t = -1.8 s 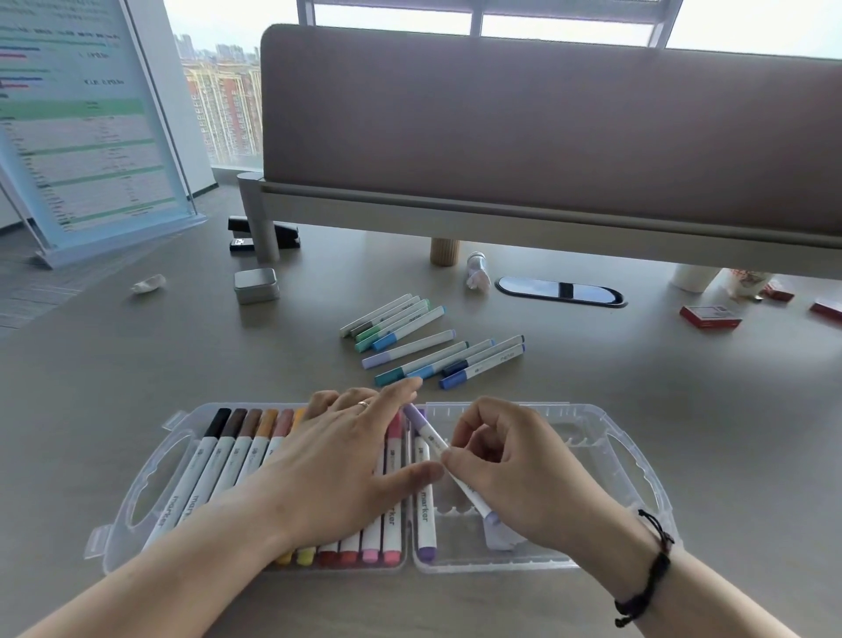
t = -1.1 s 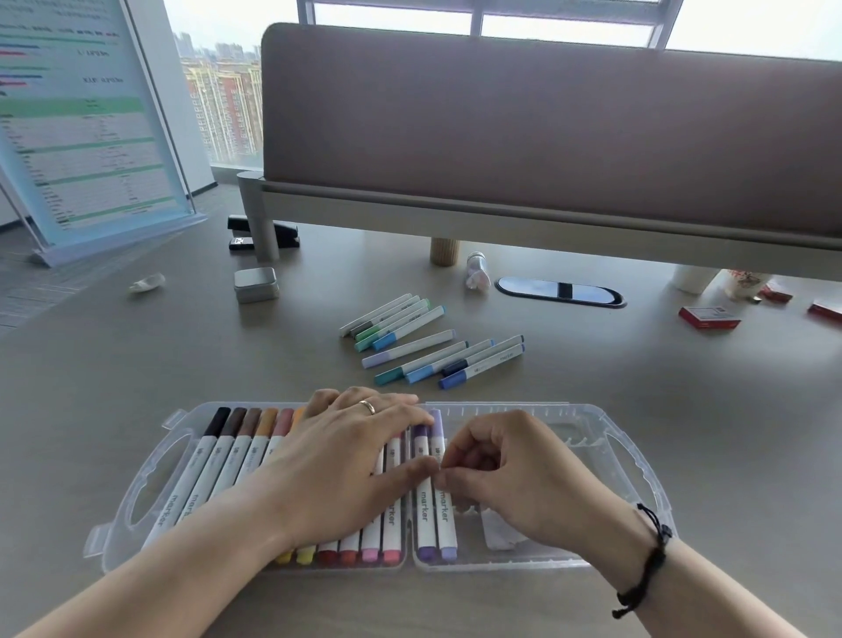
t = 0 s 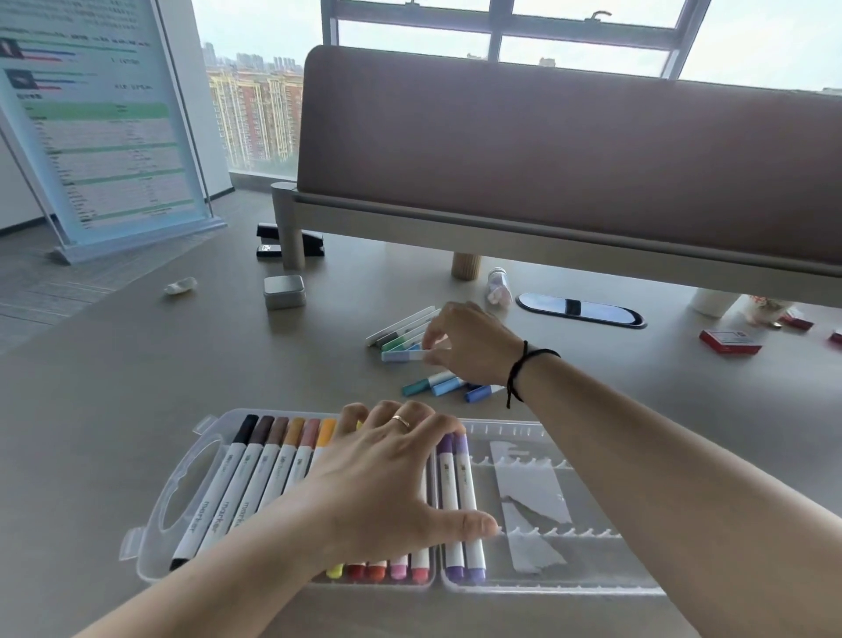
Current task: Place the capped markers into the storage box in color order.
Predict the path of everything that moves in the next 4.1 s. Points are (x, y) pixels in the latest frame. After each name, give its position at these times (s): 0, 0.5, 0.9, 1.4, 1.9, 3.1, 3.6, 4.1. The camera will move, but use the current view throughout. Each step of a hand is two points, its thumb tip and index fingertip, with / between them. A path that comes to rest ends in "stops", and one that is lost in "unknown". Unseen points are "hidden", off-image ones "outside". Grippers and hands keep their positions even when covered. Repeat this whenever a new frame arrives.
pale lavender marker: (424, 354) (513, 480) (505, 499) (497, 502) (490, 507) (475, 504) stops
left hand: (502, 522)/(466, 431) (499, 517)/(469, 416) (500, 510)/(466, 417) (496, 506)/(479, 410) (494, 500)/(476, 416) (485, 492)/(464, 419) (478, 487)/(465, 421) (471, 477)/(459, 416)
right hand: (424, 350)/(425, 350) (500, 468)/(509, 446) (478, 480)/(507, 457) (458, 476)/(495, 488) (469, 494)/(488, 493) (455, 486)/(474, 488) (513, 392)/(508, 386) (504, 382)/(488, 382)

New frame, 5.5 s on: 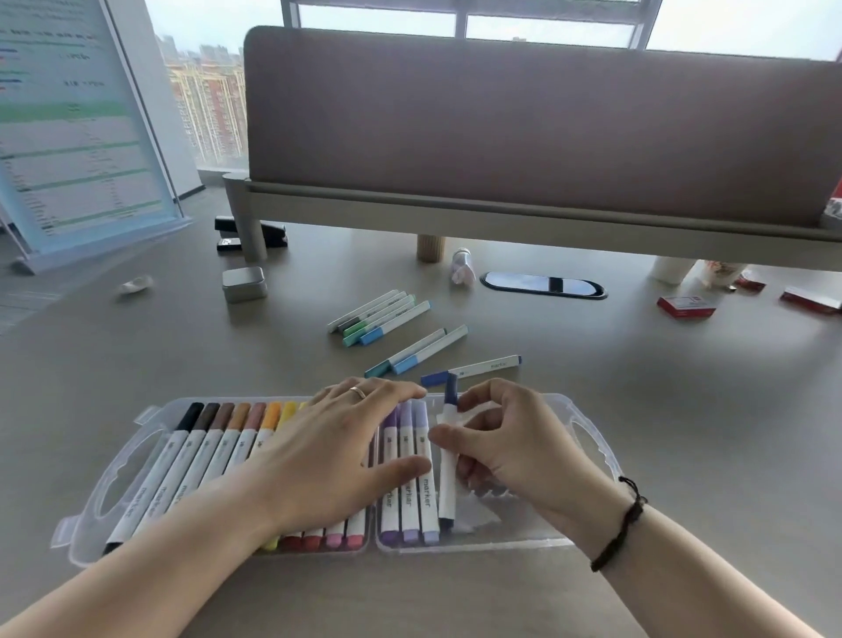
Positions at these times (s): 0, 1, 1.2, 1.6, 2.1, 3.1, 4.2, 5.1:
navy marker: (449, 454) (439, 474) (436, 473) (438, 473) (442, 464) (406, 466) stops
royal blue marker: (471, 370) (471, 370) (471, 370) (471, 370) (471, 370) (471, 370) (461, 467) (461, 471)
left hand: (440, 461)/(431, 377) (439, 461)/(447, 403) (437, 463)/(445, 414) (441, 481)/(442, 401) (439, 476)/(446, 404) (437, 477)/(453, 418) (440, 476)/(458, 422) (437, 480)/(461, 436)
right hand: (426, 431)/(453, 409) (421, 451)/(445, 428) (406, 447)/(439, 427) (417, 462)/(439, 429) (422, 461)/(441, 455) (481, 362)/(477, 349) (446, 450)/(462, 455) (448, 463)/(464, 462)

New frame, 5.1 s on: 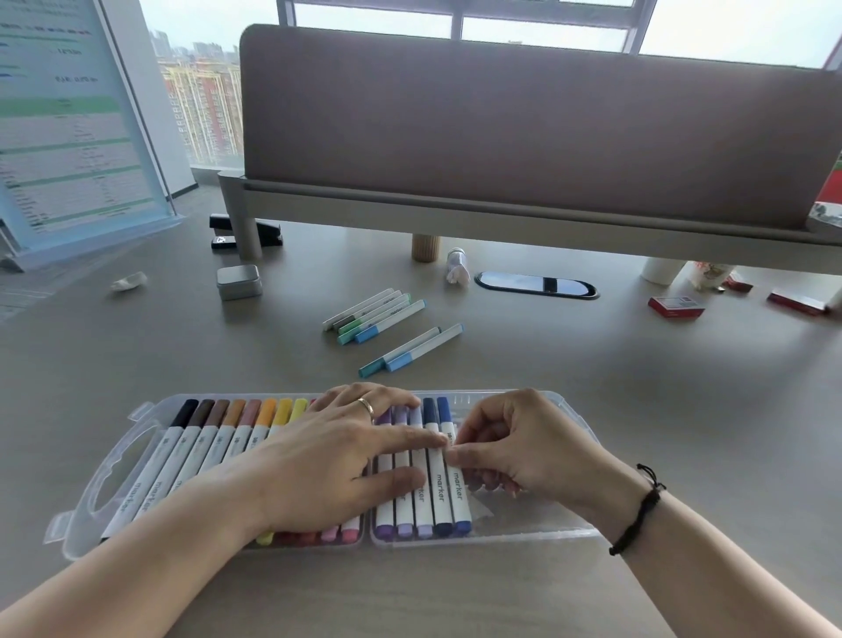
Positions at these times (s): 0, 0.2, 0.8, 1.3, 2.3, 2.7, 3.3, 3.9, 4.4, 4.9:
clear plastic marker box: (370, 470) (358, 470) (328, 465) stops
royal blue marker: (454, 466) (442, 466) (407, 457) stops
cornflower blue marker: (425, 347) (425, 347) (425, 352) (431, 364) (432, 457) (433, 456) (433, 460) (419, 453) stops
sky blue marker: (391, 321) (391, 321) (391, 321) (391, 321) (391, 321) (391, 321) (391, 321) (391, 321) (387, 326) (452, 403)
left hand: (430, 474)/(455, 432) (426, 476)/(444, 432) (418, 461)/(418, 410) (417, 459)/(419, 409) (425, 452)/(422, 391) (420, 449)/(425, 401) (421, 451)/(430, 408) (401, 438)/(417, 397) (401, 435)/(416, 393) (407, 432)/(419, 397)
right hand: (442, 458)/(457, 457) (430, 459)/(446, 458) (439, 342)/(430, 338) (446, 368)/(451, 361) (412, 439)/(436, 449) (414, 448)/(432, 452) (418, 451)/(432, 453) (390, 309)/(381, 310) (402, 314)/(392, 316) (434, 409)/(445, 390)

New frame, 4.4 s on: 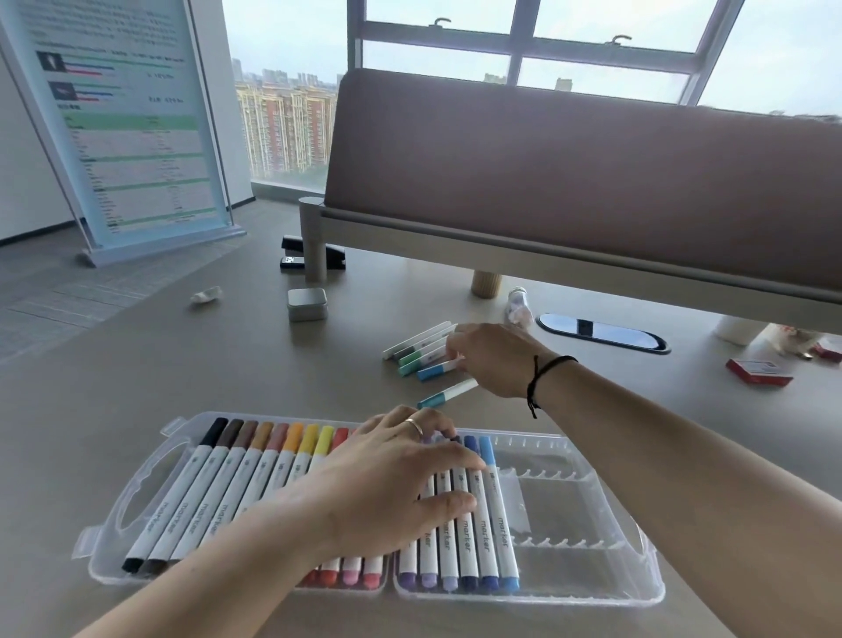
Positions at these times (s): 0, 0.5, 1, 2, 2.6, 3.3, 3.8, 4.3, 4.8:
clear plastic marker box: (395, 510) (395, 510) (393, 506) (402, 509) (402, 508) (402, 507) (399, 507) (361, 505) (361, 505)
sky blue marker: (453, 364) (535, 463) (522, 502) (527, 495) (526, 504) (520, 512) (518, 515) (481, 510) (481, 510)
left hand: (480, 492)/(494, 446) (488, 491)/(496, 450) (507, 515)/(512, 457) (518, 524)/(534, 437) (517, 516)/(515, 422) (523, 535)/(529, 459) (515, 532)/(526, 464) (474, 487)/(487, 466) (482, 498)/(479, 452)
right hand: (468, 354)/(456, 354) (513, 466)/(525, 447) (483, 495)/(535, 494) (496, 486)/(521, 464) (505, 491)/(541, 481) (508, 497)/(521, 504) (504, 504)/(521, 510) (488, 408)/(489, 407) (459, 387)/(457, 385)

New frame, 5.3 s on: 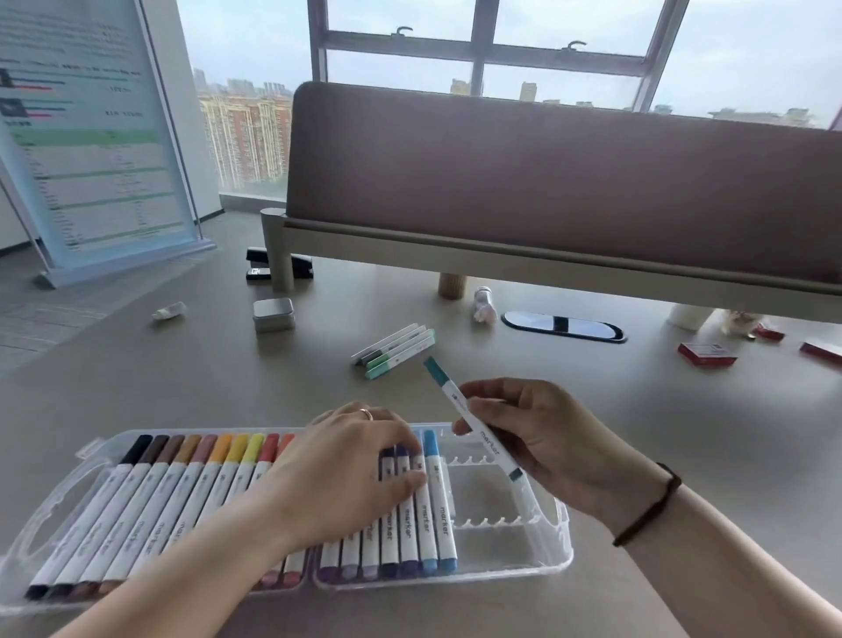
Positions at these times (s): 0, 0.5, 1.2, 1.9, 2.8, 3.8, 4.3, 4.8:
teal marker: (474, 418) (463, 482) (459, 498) (459, 500) (445, 498) stops
mint green marker: (401, 358) (401, 358) (401, 358) (401, 358) (400, 363) (475, 457) (467, 488) (471, 495)
left hand: (435, 469)/(430, 438) (472, 499)/(475, 414) (475, 519)/(465, 431) (472, 519)/(453, 428) (424, 455)/(418, 417) (450, 477)/(444, 416) (462, 507)/(468, 440) (461, 508)/(476, 458)
right hand: (470, 404)/(455, 399) (464, 465)/(462, 431) (453, 487)/(465, 485) (457, 494)/(468, 502) (412, 359)/(407, 351) (462, 456)/(482, 431) (457, 482)/(473, 480) (465, 493)/(478, 493)

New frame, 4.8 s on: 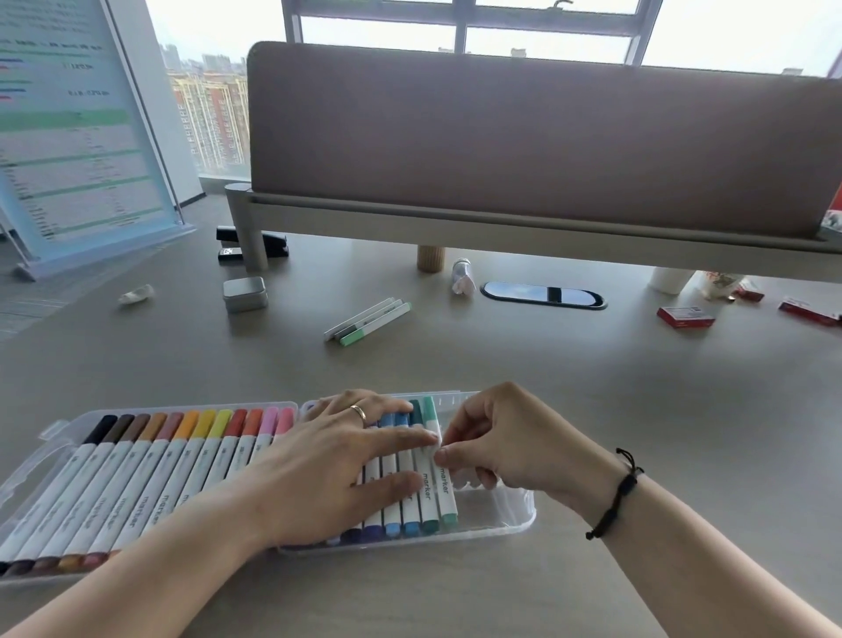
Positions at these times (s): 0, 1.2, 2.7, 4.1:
clear plastic marker box: (289, 476) (252, 479) stops
mint green marker: (438, 462) (410, 466) stops
light green marker: (375, 324) (372, 326) (430, 443) (427, 463)
left hand: (425, 474)/(444, 426) (392, 439)/(411, 429) (416, 454)/(416, 380) (413, 462)/(428, 434)
right hand: (432, 461)/(446, 460) (397, 327)/(373, 318) (408, 429)/(434, 402) (418, 464)/(437, 461)

